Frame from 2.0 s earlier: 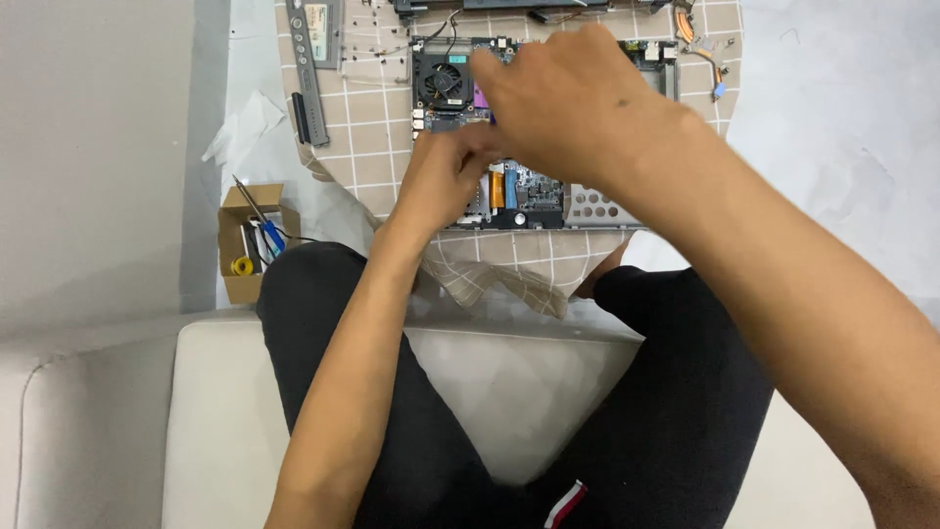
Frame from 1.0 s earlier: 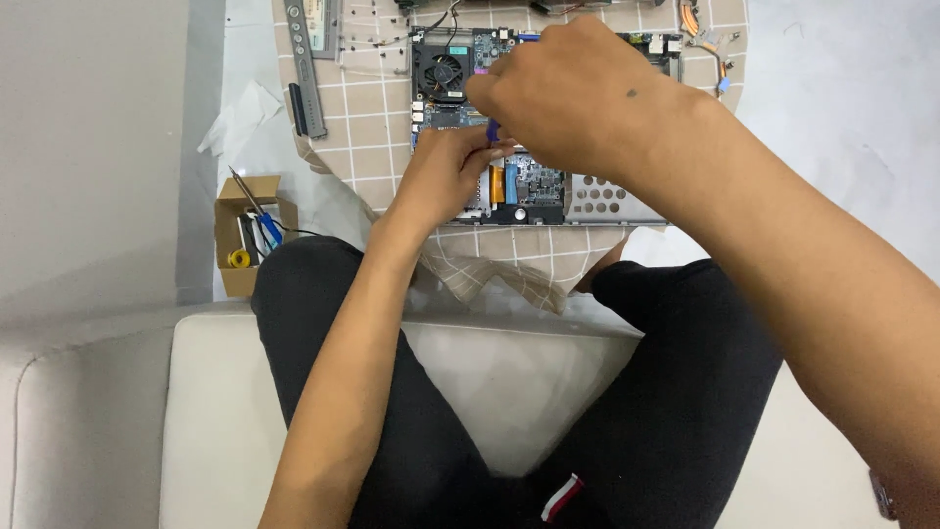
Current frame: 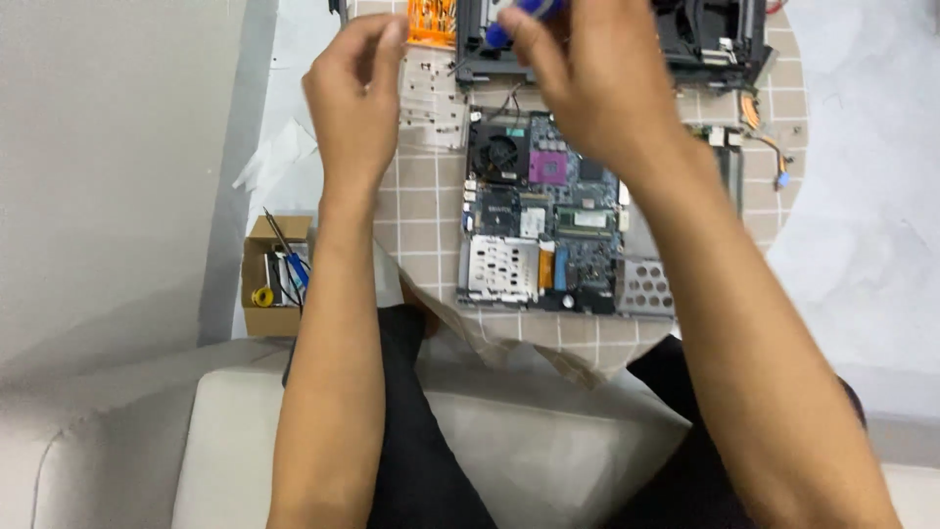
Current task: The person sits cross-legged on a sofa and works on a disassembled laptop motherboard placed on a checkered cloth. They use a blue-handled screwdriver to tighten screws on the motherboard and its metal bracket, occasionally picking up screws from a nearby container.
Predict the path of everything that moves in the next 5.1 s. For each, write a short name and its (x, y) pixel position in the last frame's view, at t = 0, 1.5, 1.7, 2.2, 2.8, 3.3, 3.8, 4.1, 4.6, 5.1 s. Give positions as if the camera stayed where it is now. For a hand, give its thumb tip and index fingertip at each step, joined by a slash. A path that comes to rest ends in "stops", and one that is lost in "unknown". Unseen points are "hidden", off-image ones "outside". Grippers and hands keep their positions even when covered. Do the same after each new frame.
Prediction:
blue-handled screwdriver: (508, 26) (560, 8) (577, 12) (604, 21) (640, 55) (654, 70) (643, 81) (642, 81) (651, 84) (686, 75)
tiny metal screw: hidden (440, 54) (445, 50) (461, 45) (477, 57) (482, 64) (474, 64) (477, 66) (502, 63) hidden
left hand: (402, 36)/(414, 24) (433, 49)/(450, 54) (438, 49)/(455, 50) (451, 57)/(464, 61) (465, 56)/(466, 53) (464, 65)/(469, 40) (464, 75)/(475, 42) (467, 77)/(476, 40) (501, 75)/(492, 39) (506, 72)/(502, 56)
right hand: (510, 14)/outside outside (591, 0)/outside (627, 14)/outside (679, 53)/(712, 38) (700, 70)/(727, 59) (677, 87)/(725, 71) (673, 87)/(726, 69) (693, 74)/(716, 78) (742, 73)/(749, 79)

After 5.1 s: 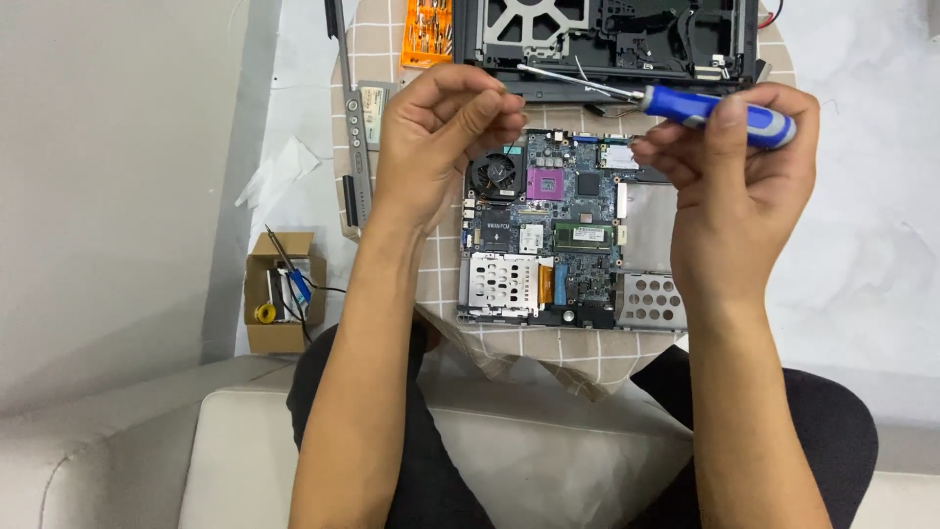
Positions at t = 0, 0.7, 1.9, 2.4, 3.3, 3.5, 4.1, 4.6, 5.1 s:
blue-handled screwdriver: (676, 104) (677, 127) (679, 145) (659, 160) (542, 231) (536, 233) (497, 232) (479, 203) (455, 242)
tiny metal screw: hidden hidden (528, 148) (515, 164) hidden hidden hidden hidden hidden
left hand: (497, 103)/(493, 87) (486, 104)/(509, 110) (525, 144)/(531, 164) (515, 158)/(523, 174) (483, 317)/(481, 271) (480, 317)/(481, 271) (479, 316)/(482, 273) (478, 252)/(495, 240) (475, 247)/(461, 273)
right hand: (731, 104)/(738, 108) (723, 126)/(751, 123) (706, 127)/(747, 127) (672, 148)/(719, 141) (528, 236)/(553, 217) (522, 238)/(547, 218) (484, 248)/(496, 216) (428, 234)/(509, 186) (471, 252)/(480, 219)

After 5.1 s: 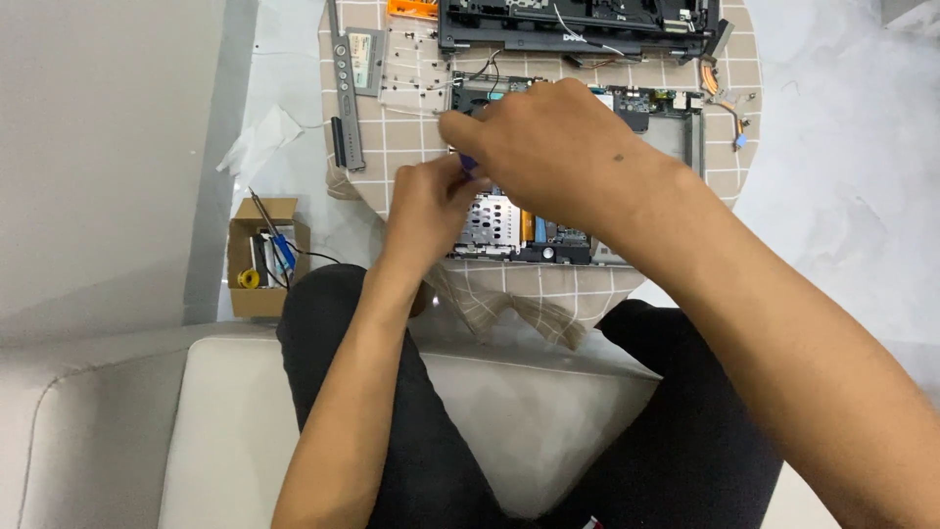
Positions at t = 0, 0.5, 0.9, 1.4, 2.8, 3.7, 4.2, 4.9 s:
blue-handled screwdriver: (468, 160) (467, 169) (475, 163) (486, 155) (480, 175) (466, 24) (469, 22) (533, 27)
left hand: (483, 177)/(469, 202) (481, 187)/(475, 205) (485, 185)/(509, 184) (482, 186)/(485, 180) (486, 187)/(487, 165) (396, 60)/(405, 50) (395, 60)/(401, 41) (426, 33)/(438, 28)
right hand: (482, 171)/(492, 137) (493, 185)/(514, 156) (466, 164)/(522, 151) (477, 184)/(510, 133) (493, 165)/(510, 150) (459, 28)/(467, 15) (467, 30)/(473, 15) (540, 40)/(547, 17)

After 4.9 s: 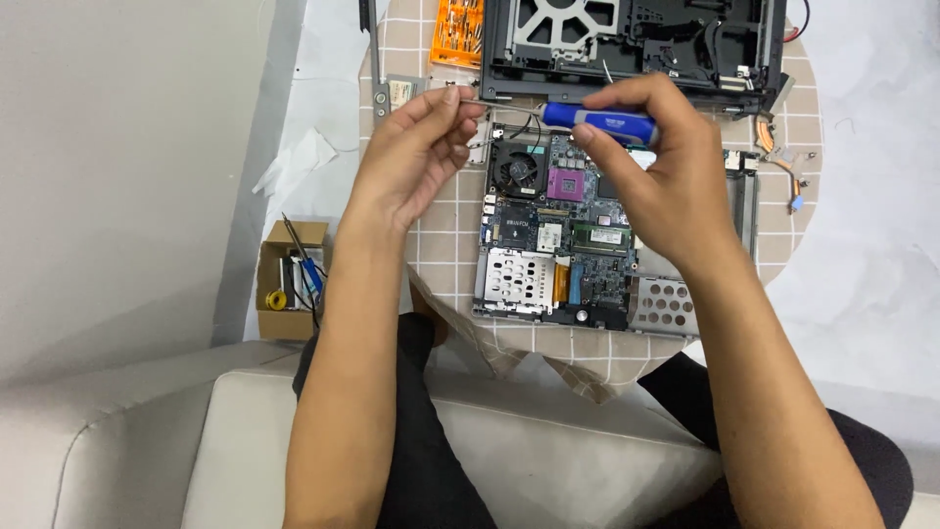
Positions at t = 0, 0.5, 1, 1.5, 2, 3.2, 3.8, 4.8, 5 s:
blue-handled screwdriver: (573, 118) (602, 148) (598, 151) (596, 219) (691, 333) (624, 332) (621, 329) (722, 311) (721, 312)
tiny metal screw: (463, 100) (472, 105) (478, 108) (497, 138) hidden hidden hidden (580, 305) (578, 303)
left hand: (457, 104)/(470, 98) (461, 104)/(480, 96) (468, 108)/(482, 96) (483, 134)/(499, 120) (543, 264)/(538, 238) (546, 304)/(515, 254) (546, 303)/(515, 255) (578, 316)/(579, 294) (578, 310)/(578, 291)
right hand: (580, 131)/(589, 109) (612, 164)/(628, 140) (606, 167)/(625, 146) (573, 223)/(599, 209) (651, 323)/(653, 307) (597, 332)/(606, 326) (595, 329)/(601, 321) (700, 303)/(690, 293) (698, 302)/(686, 294)

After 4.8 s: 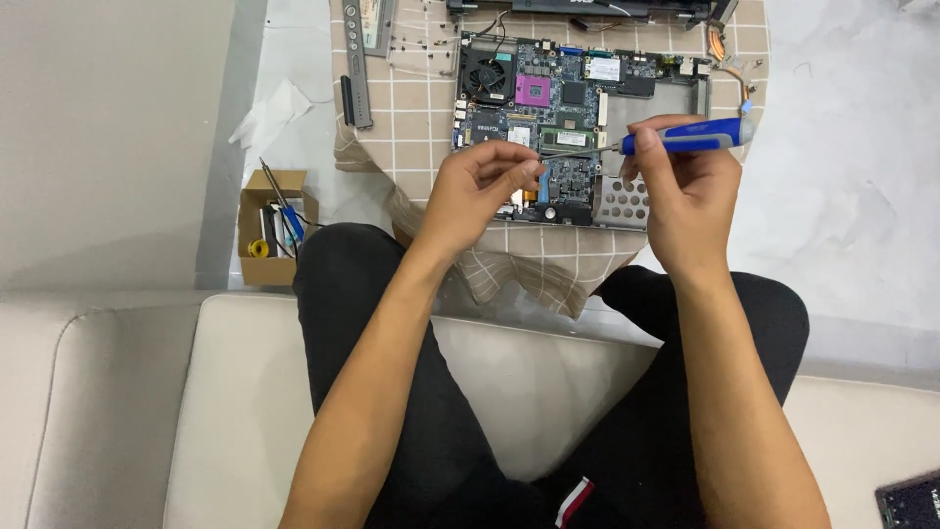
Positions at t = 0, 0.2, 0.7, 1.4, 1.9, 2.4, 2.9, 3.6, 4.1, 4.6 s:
blue-handled screwdriver: (661, 141) (660, 140) (670, 140) (647, 172) (651, 175) (649, 183) (656, 154) (623, 186) (587, 184) (577, 180)
tiny metal screw: (540, 160) (538, 158) (536, 150) (514, 141) (525, 147) (530, 159) (531, 157) hidden hidden hidden
left hand: (538, 168)/(539, 151) (538, 161)/(539, 149) (530, 157)/(532, 143) (511, 152)/(513, 136) (517, 155)/(517, 139) (522, 164)/(523, 151) (526, 159)/(525, 130) (516, 197)/(468, 133) stops
right hand: (642, 134)/(634, 132) (640, 131)/(630, 130) (654, 127)/(642, 127) (630, 169)/(630, 159) (628, 169)/(631, 160) (618, 187)/(623, 166) (632, 149)/(631, 137) (592, 191)/(595, 180) (561, 191)/(565, 180) (553, 186)/(557, 178)

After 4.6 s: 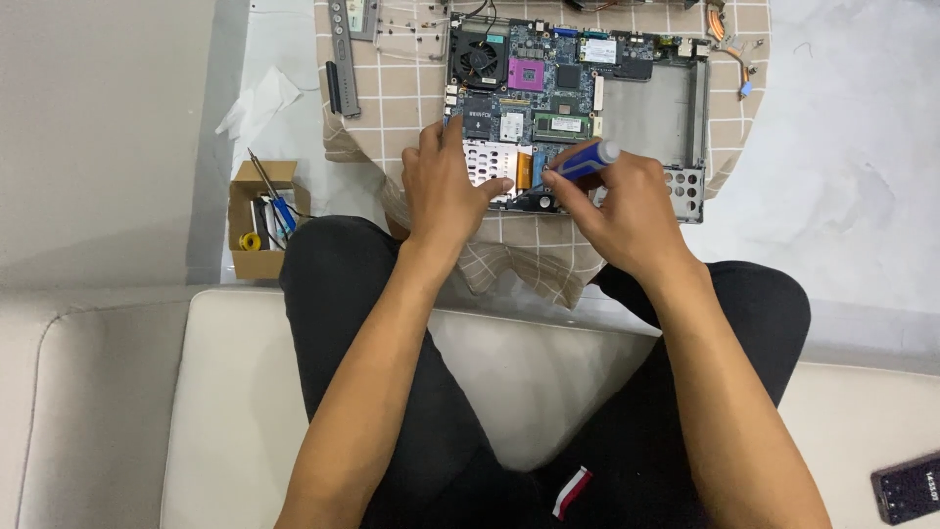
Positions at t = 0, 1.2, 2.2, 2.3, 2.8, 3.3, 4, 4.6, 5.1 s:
blue-handled screwdriver: (573, 166) (538, 160) (541, 160) (540, 162) (525, 177) (535, 161) (531, 175) (528, 182) (520, 180)
left hand: (506, 185)/(457, 118) (534, 184)/(538, 152) (512, 197)/(542, 154) (516, 196)/(542, 156) (521, 195)/(529, 153) (515, 190)/(519, 182) (513, 196)/(526, 189) (512, 198)/(516, 199) (524, 193)/(518, 193)
right hand: (548, 173)/(552, 164) (519, 139)/(578, 123) (559, 164)/(573, 139) (566, 161)/(576, 143) (562, 166)/(545, 145) (567, 161)/(557, 149) (573, 161)/(564, 159) (573, 164)/(548, 168) (546, 160)/(554, 151)

